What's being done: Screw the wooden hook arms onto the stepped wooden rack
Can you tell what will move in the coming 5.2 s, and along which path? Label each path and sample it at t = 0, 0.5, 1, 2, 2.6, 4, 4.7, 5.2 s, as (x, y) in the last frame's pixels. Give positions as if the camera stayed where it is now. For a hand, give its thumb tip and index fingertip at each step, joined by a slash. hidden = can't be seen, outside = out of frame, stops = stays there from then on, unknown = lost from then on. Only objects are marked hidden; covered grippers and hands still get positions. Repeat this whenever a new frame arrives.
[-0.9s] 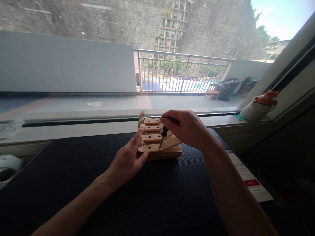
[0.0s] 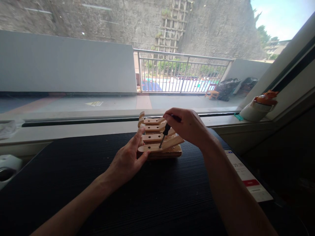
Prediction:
small black-handled screwdriver: (166, 130) (166, 130) (164, 131) (162, 133) (163, 132) (163, 134) stops
right hand: (169, 117)/(165, 120) (168, 117)/(165, 121) (166, 121)/(161, 122) (162, 122)/(158, 123) (166, 120)/(159, 121) (162, 126)/(162, 126) (162, 127)/(164, 127) (161, 130)/(161, 128)

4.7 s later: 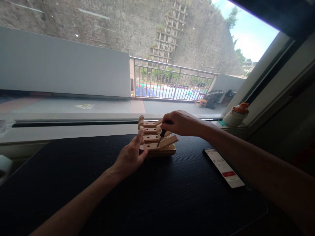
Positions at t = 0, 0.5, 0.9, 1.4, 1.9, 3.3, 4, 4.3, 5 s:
left hand: (147, 149)/(146, 129) (146, 146)/(146, 130) (155, 162)/(157, 151) stops

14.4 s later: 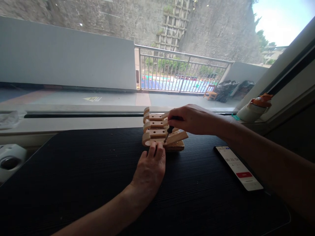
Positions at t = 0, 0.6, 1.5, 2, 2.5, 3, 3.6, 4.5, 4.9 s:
right hand: (170, 123)/(169, 123) (168, 125)/(169, 126) (171, 126)/(171, 126) (171, 126)/(172, 126) (169, 126)/(172, 128) (170, 127)/(172, 129) (172, 127)/(171, 129) (169, 125)/(174, 128) (171, 128)/(171, 129)

